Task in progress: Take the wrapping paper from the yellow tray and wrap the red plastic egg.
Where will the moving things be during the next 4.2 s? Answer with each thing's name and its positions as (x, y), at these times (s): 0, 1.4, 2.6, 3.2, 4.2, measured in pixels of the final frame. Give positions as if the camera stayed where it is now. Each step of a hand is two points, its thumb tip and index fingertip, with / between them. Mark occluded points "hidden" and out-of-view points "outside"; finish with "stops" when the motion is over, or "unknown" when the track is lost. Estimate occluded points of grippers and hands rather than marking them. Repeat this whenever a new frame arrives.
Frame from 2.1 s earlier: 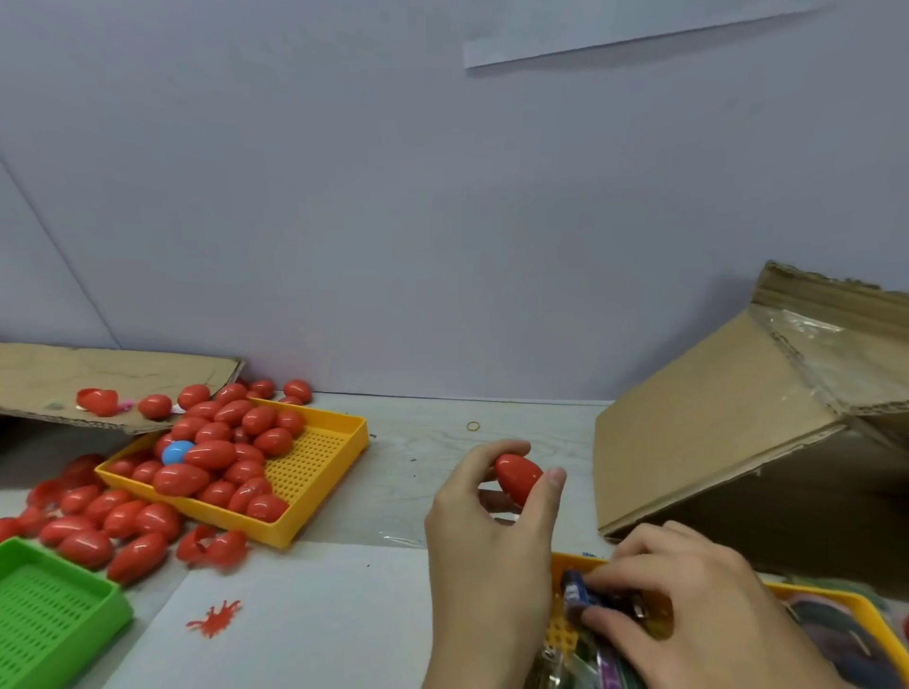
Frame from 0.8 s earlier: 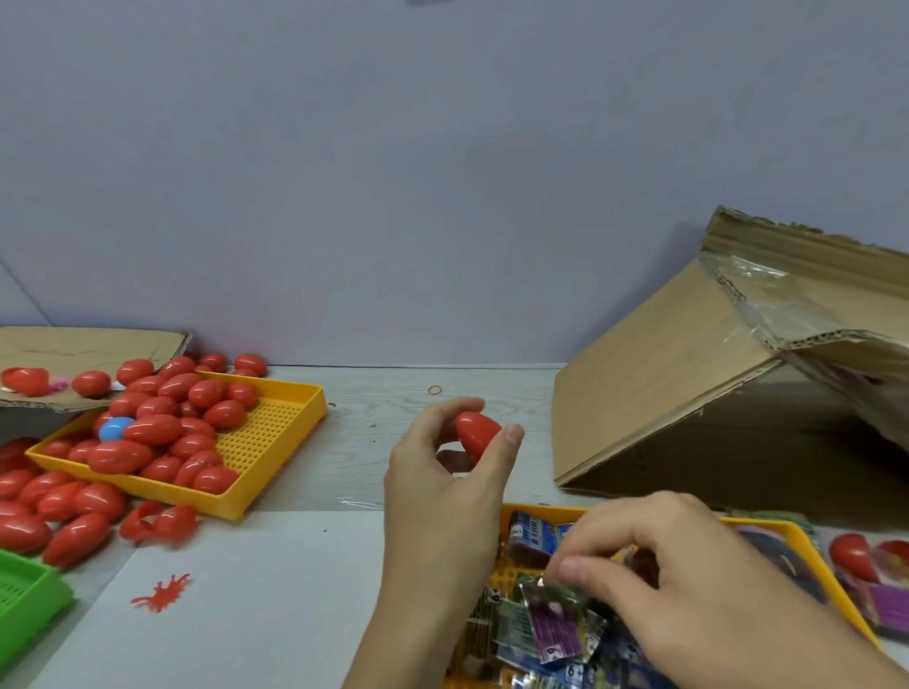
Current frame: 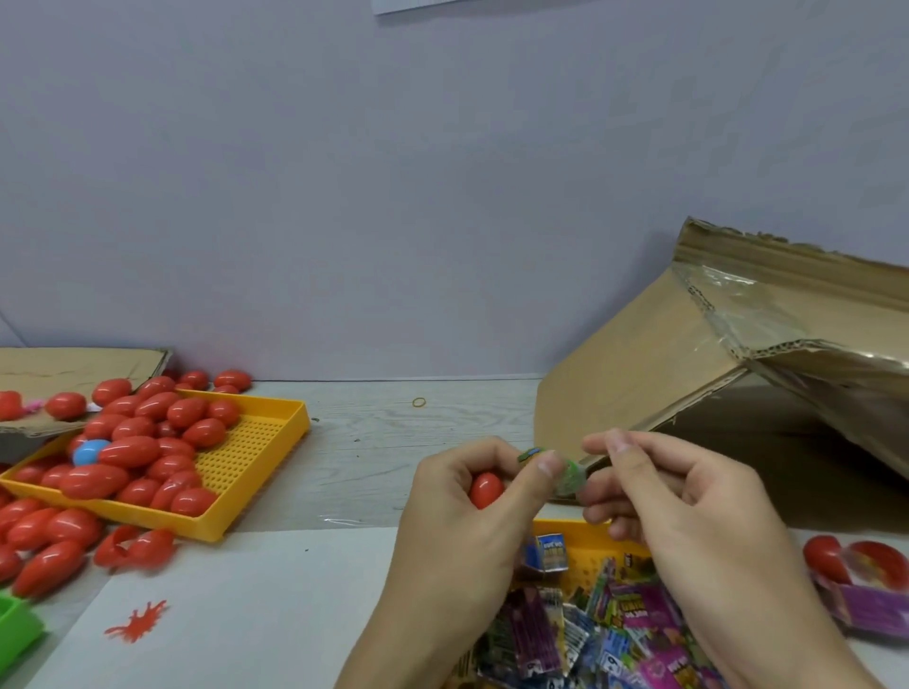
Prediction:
red plastic egg: (487, 490) (486, 486) (485, 486) (494, 481) (554, 478)
green printed wrapper sleeve: (557, 470) (581, 454) (567, 472) (597, 465) (583, 465)
left hand: (572, 458)/(543, 502) (586, 448)/(564, 491) (556, 459)/(563, 467) (497, 467)/(511, 453) (578, 484)/(570, 450)
right hand: (608, 430)/(577, 444) (599, 450)/(575, 462) (598, 450)/(554, 441) (609, 437)/(597, 449) (592, 444)/(583, 458)

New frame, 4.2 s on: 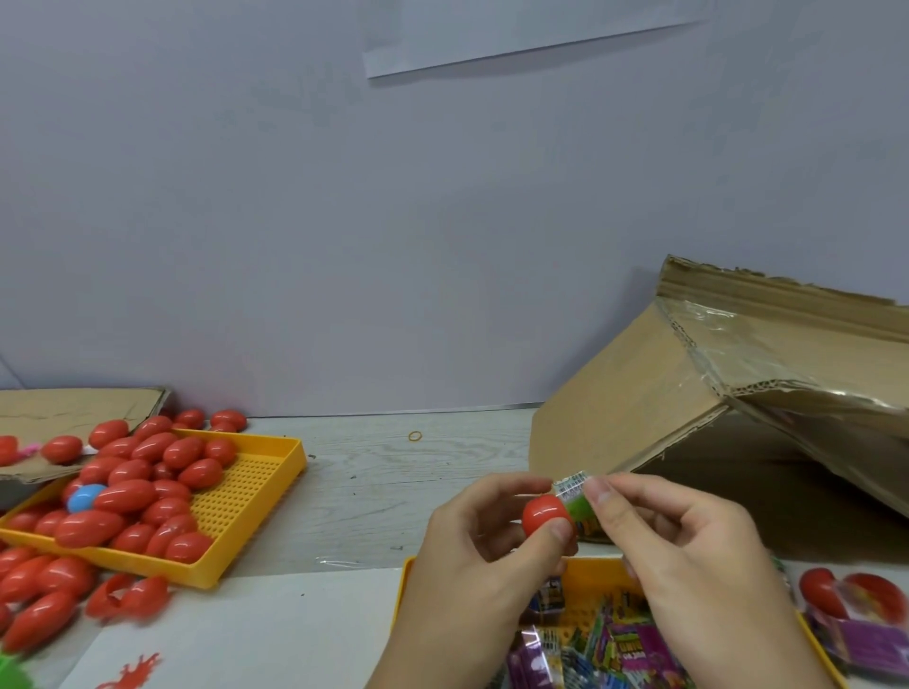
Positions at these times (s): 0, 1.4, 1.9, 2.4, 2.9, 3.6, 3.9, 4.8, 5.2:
red plastic egg: (547, 517) (520, 506) (532, 521) (538, 519) (543, 507) (541, 507) (541, 499) (550, 500) (544, 494)
green printed wrapper sleeve: (577, 501) (546, 487) (553, 504) (552, 502) (549, 494) (543, 489) (543, 484) (553, 493) (544, 487)
left hand: (570, 523)/(562, 489) (569, 515)/(547, 483) (571, 516)/(558, 494) (578, 507)/(582, 510) (561, 484)/(582, 515) (526, 470)/(588, 527) (521, 464)/(597, 520) (548, 477)/(596, 524) (530, 478)/(580, 498)
right hand: (582, 482)/(575, 497) (547, 544)/(545, 494) (529, 554)/(538, 512) (544, 548)/(537, 503) (532, 540)/(526, 475) (528, 550)/(512, 472) (530, 544)/(524, 481) (533, 537)/(520, 471) (526, 540)/(528, 461)

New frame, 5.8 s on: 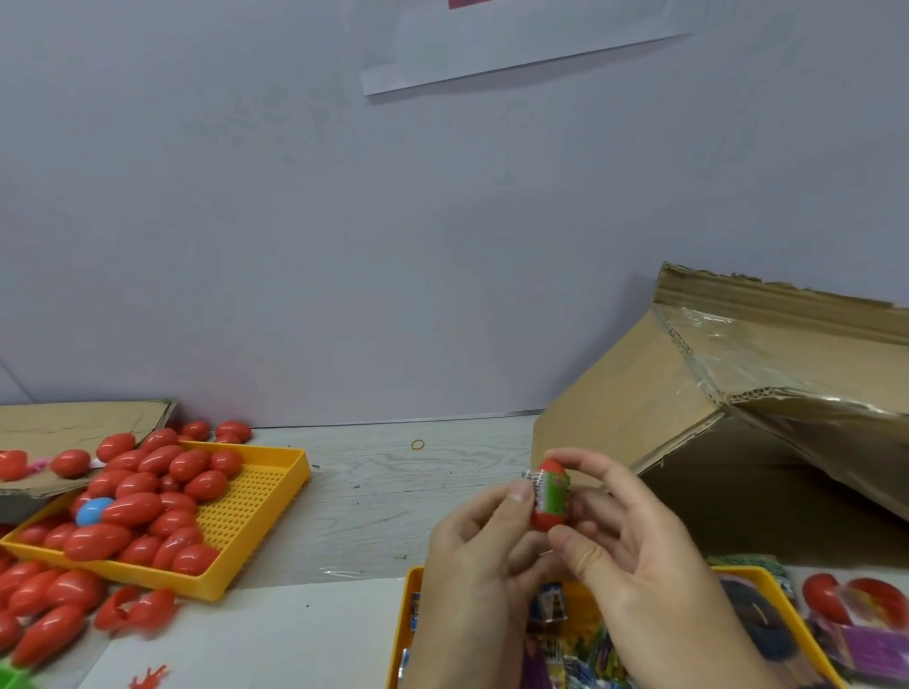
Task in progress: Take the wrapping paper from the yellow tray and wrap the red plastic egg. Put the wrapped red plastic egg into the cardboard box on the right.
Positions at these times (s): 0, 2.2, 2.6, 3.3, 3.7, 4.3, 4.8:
red plastic egg: (233, 432) hidden hidden hidden hidden (435, 539) (445, 535)
pink printed wrapper sleeve: hidden hidden hidden hidden (570, 645) (555, 627) (546, 650)

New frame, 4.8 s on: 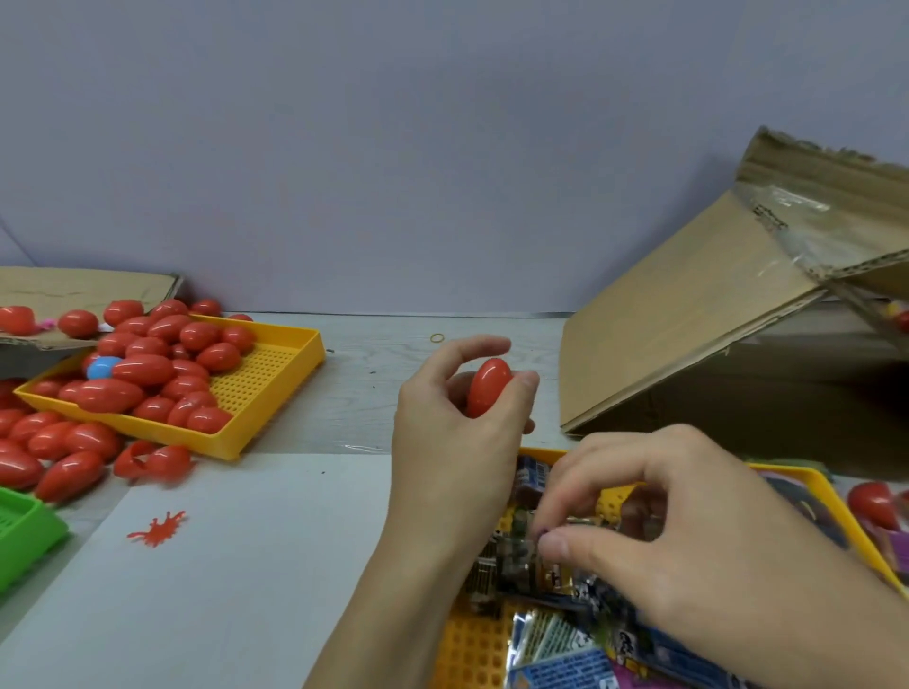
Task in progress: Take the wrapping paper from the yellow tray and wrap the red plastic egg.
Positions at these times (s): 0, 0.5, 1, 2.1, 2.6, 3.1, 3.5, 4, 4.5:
red plastic egg: (489, 388) (498, 400) (535, 442) (499, 402) (505, 401) (505, 402) (513, 408) stops
pink printed wrapper sleeve: (548, 540) (584, 452) (634, 435) (574, 400) (583, 401) (590, 397) (582, 401) (585, 405) (584, 413)
left hand: (542, 364)/(522, 334) (564, 364)/(563, 391) (647, 470)/(623, 442) (605, 365)/(572, 416) (606, 372)/(586, 413) (605, 372)/(591, 412) (609, 378)/(604, 414) (598, 393)/(594, 415) (588, 391)/(599, 408)
right hand: (516, 545)/(508, 537) (583, 451)/(573, 433) (671, 373)/(646, 377) (624, 399)/(581, 374) (636, 389)/(596, 367) (641, 381)/(597, 361) (662, 377)/(604, 356) (651, 377)/(602, 349) (644, 376)/(593, 358)

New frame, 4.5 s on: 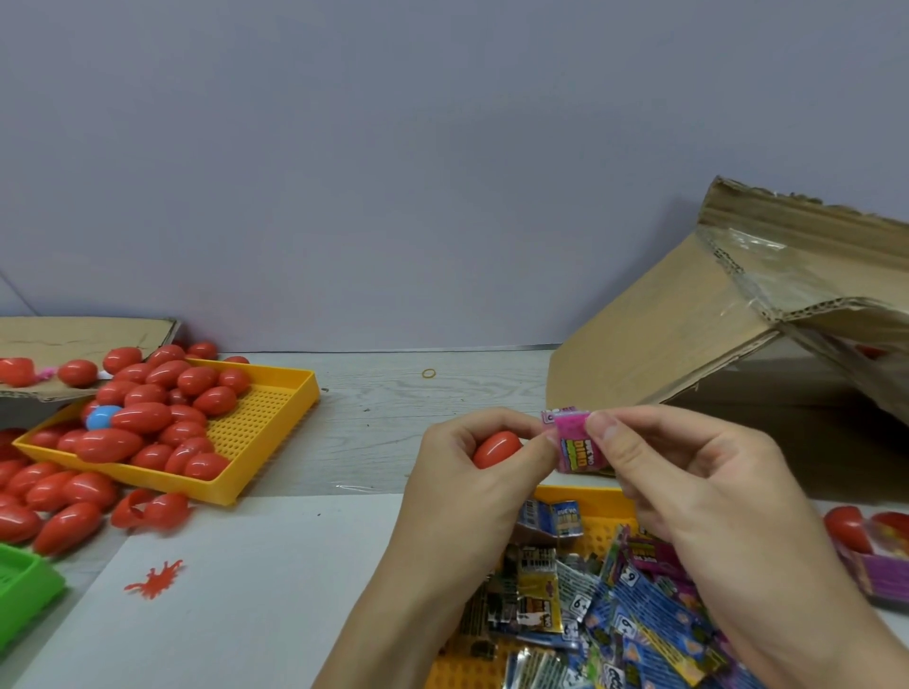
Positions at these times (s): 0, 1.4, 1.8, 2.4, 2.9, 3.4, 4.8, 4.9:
red plastic egg: (497, 450) (551, 434) (548, 429) (568, 441) (559, 442) (546, 430) (565, 433) (570, 430)
pink printed wrapper sleeve: (575, 440) (600, 423) (582, 416) (597, 435) (592, 436) (575, 418) (581, 417) (585, 416)
left hand: (567, 432)/(577, 449) (564, 418)/(558, 407) (590, 432)/(560, 401) (614, 459)/(588, 420) (614, 468)/(586, 422) (590, 436)/(576, 408) (604, 417)/(626, 445) (611, 414)/(636, 446)
right hand: (611, 423)/(567, 404) (625, 406)/(614, 385) (611, 426)/(590, 393) (612, 420)/(596, 397) (611, 434)/(590, 402) (575, 455)/(572, 396) (560, 486)/(576, 364) (574, 481)/(582, 363)

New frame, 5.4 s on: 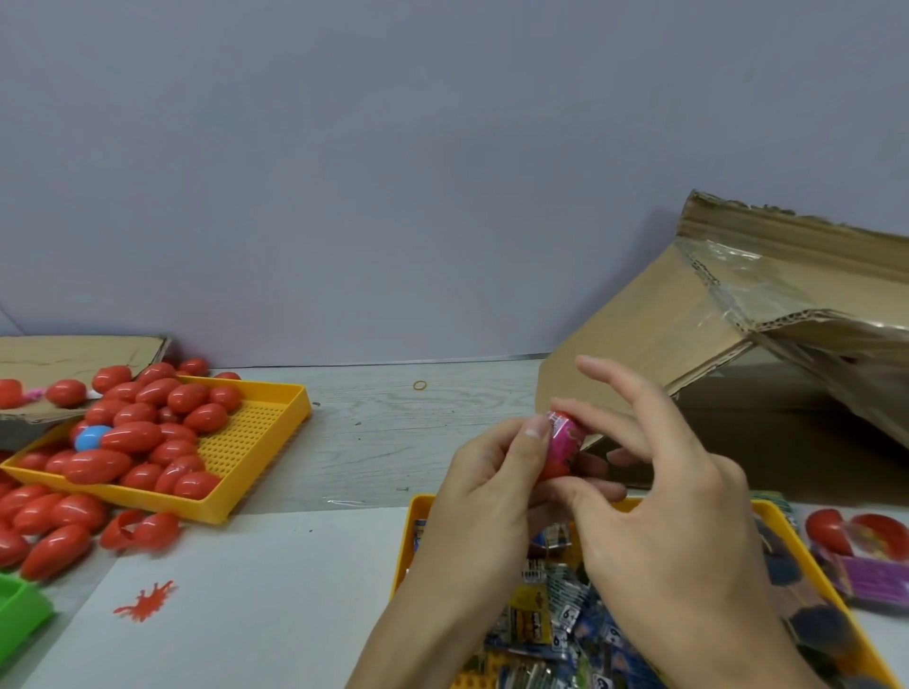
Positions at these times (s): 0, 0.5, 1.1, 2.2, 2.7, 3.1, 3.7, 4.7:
red plastic egg: (558, 446) (555, 441) (565, 430) (567, 435) (561, 431) stops
pink printed wrapper sleeve: (562, 439) (558, 433) (568, 424) (583, 436) (580, 428) (578, 430) (590, 425) (595, 415)
left hand: (540, 412)/(592, 432) (523, 401)/(587, 426) (580, 423)/(571, 401) (583, 445)/(583, 410) (567, 434)/(568, 404) (560, 424)/(565, 394) (581, 443)/(578, 403) (574, 451)/(567, 403)
right hand: (545, 496)/(557, 369) (546, 489)/(559, 377) (565, 477)/(572, 370) (604, 431)/(583, 393) (606, 436)/(579, 393) (595, 436)/(580, 392) (610, 438)/(599, 390) (612, 425)/(599, 380)

